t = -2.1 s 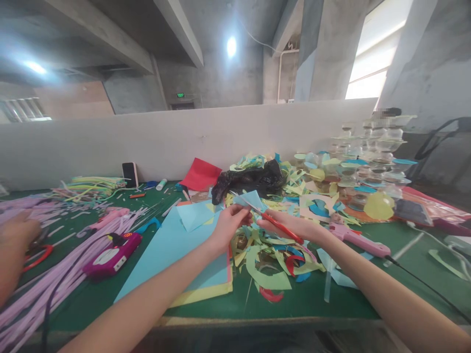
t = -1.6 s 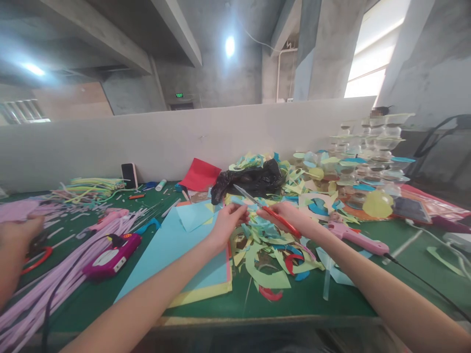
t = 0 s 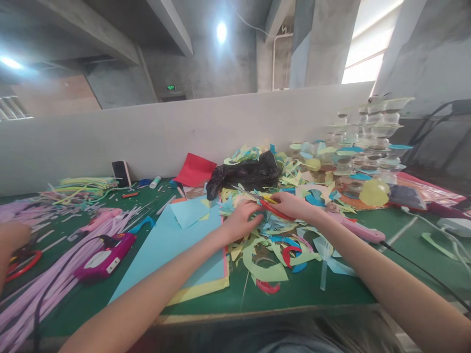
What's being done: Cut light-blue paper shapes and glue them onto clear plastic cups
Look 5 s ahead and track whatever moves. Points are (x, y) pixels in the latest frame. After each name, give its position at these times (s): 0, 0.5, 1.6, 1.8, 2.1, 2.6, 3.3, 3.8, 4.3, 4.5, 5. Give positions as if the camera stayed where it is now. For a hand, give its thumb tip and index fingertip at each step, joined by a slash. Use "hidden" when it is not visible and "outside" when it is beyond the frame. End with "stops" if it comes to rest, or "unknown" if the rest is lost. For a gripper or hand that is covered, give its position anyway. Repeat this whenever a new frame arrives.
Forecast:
red and yellow scissors: (269, 204) (265, 194) (269, 199) (270, 200) (276, 207) stops
small light-blue paper piece: (255, 201) (259, 202) (240, 198) (240, 196) (241, 197) (249, 206) (272, 189) (295, 181) (299, 179) stops
light-blue paper offcut sheet: (189, 212) (189, 212) (189, 212) (189, 212) (189, 212) (189, 212) (189, 212) (167, 213) (169, 215) (167, 215) hidden
left hand: (264, 216)/(269, 212) (259, 209)/(261, 202) (233, 197)/(237, 194) (233, 195)/(238, 193) (236, 196)/(237, 193) (251, 208)/(247, 198) (212, 182)/(214, 184) (194, 202)/(190, 202) (198, 199)/(192, 194) (194, 194)/(191, 191) (236, 173)/(237, 172)
right hand: (262, 203)/(272, 210) (259, 198)/(262, 205) (270, 201)/(275, 204) (273, 203)/(275, 203) (276, 196)/(274, 197) (250, 199)/(256, 207) (271, 185)/(268, 184) (283, 166)/(281, 174) (286, 163)/(285, 171) stops

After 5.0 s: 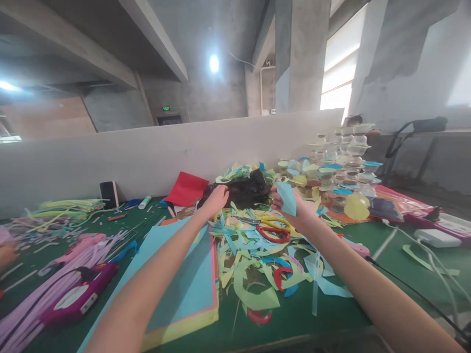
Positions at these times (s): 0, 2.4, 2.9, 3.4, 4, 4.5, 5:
small light-blue paper piece: (287, 198) (277, 206) (276, 208) (279, 206) (273, 203) (269, 244) (271, 244)
clear plastic cup: hidden hidden hidden hidden (239, 220) (248, 231) (249, 227)
left hand: (228, 192)/(229, 191) (228, 180)/(226, 179) (243, 188)/(242, 183) (267, 205)/(270, 201) (244, 224)/(244, 217) (250, 240)/(253, 227) (247, 232)/(248, 217)
right hand: (275, 182)/(273, 191) (264, 185)/(264, 198) (263, 186)/(263, 198) (265, 183)/(267, 195) (266, 185)/(271, 196) (261, 223)/(266, 228) (260, 223)/(263, 226)

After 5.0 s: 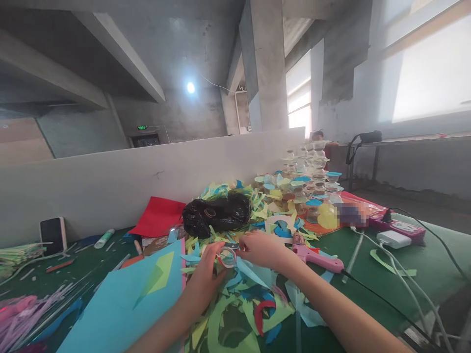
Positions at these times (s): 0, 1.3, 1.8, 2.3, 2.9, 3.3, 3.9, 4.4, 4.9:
clear plastic cup: (227, 258) (223, 249) (221, 249) (220, 249) (221, 250) (225, 251) stops
pink hot glue gun: (316, 258) hidden (311, 254) (301, 250) (283, 243) (276, 257) stops
left hand: (225, 264)/(226, 245) (226, 259)/(215, 243) (226, 257)/(216, 242) (225, 258)/(215, 242) (227, 258)/(221, 245) (228, 259)/(223, 245) stops

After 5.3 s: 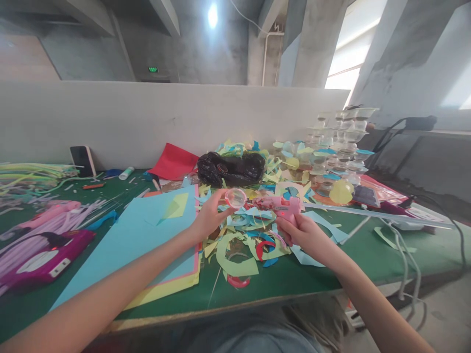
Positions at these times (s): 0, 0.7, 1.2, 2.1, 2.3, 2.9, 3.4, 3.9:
clear plastic cup: (236, 198) (238, 199) (244, 207) (247, 210) (243, 203) (242, 201) stops
pink hot glue gun: (285, 206) (292, 202) (289, 204) (288, 205) (291, 202) (291, 201) (290, 201) (293, 198)
left hand: (238, 206)/(234, 195) (238, 207)/(236, 193) (245, 215)/(241, 202) (244, 217)/(243, 202) (241, 210)/(240, 197) (239, 208)/(236, 194) stops
right hand: (275, 217)/(289, 237) (280, 212)/(285, 230) (279, 215)/(285, 233) (277, 216)/(290, 235) (280, 213)/(284, 231) (281, 211)/(284, 229) (280, 211)/(286, 229) (283, 208)/(283, 225)

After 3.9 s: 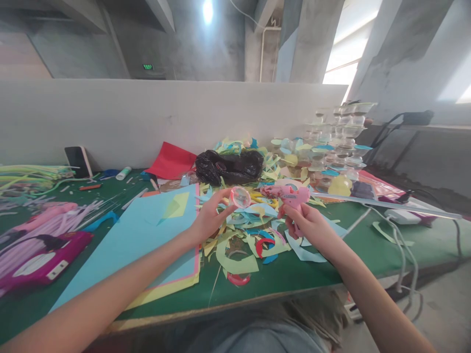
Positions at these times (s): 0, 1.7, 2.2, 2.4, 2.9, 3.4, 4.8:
small light-blue paper piece: (261, 210) (261, 210) (261, 210) (261, 210) (261, 210) (262, 198) (237, 197)
clear plastic cup: (239, 197) (242, 200) (237, 194) (236, 194) (235, 193) (235, 192) (227, 202)
pink hot glue gun: (291, 195) (287, 202) (306, 198) (307, 204) (314, 212) stops
right hand: (281, 205)/(283, 222) (277, 213)/(287, 234) (308, 205)/(309, 202) (308, 209)/(311, 202) (272, 215)/(272, 208) (269, 185)/(267, 192) (240, 183)/(244, 191)

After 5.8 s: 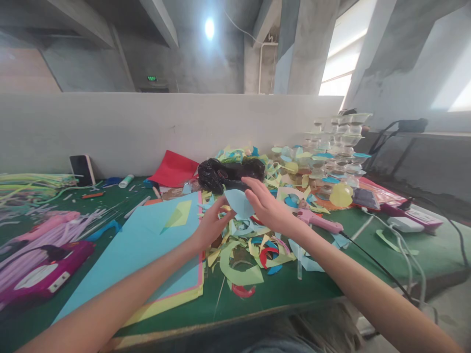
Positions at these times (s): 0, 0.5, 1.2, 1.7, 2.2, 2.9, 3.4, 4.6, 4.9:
small light-blue paper piece: (239, 202) (233, 195) (244, 199) (249, 201) (250, 200) (247, 200) (245, 199) (244, 199) (238, 191)
clear plastic cup: (230, 208) (230, 202) (240, 201) (244, 203) (246, 204) (244, 201) (243, 201) (242, 202) (237, 199)
left hand: (237, 208)/(238, 196) (237, 206)/(235, 199) (241, 209)/(238, 197) (242, 212)/(242, 198) (241, 214)/(248, 201) (238, 214)/(249, 203) (236, 213)/(248, 205) (238, 211)/(243, 203) (235, 208)/(238, 199)
right hand: (247, 190)/(238, 179) (240, 201)/(233, 186) (249, 183)/(229, 182) (261, 176)/(235, 187) (264, 174)/(240, 188) (262, 177)/(239, 184) (263, 176)/(238, 183) (258, 178)/(233, 190) (243, 192)/(233, 193)

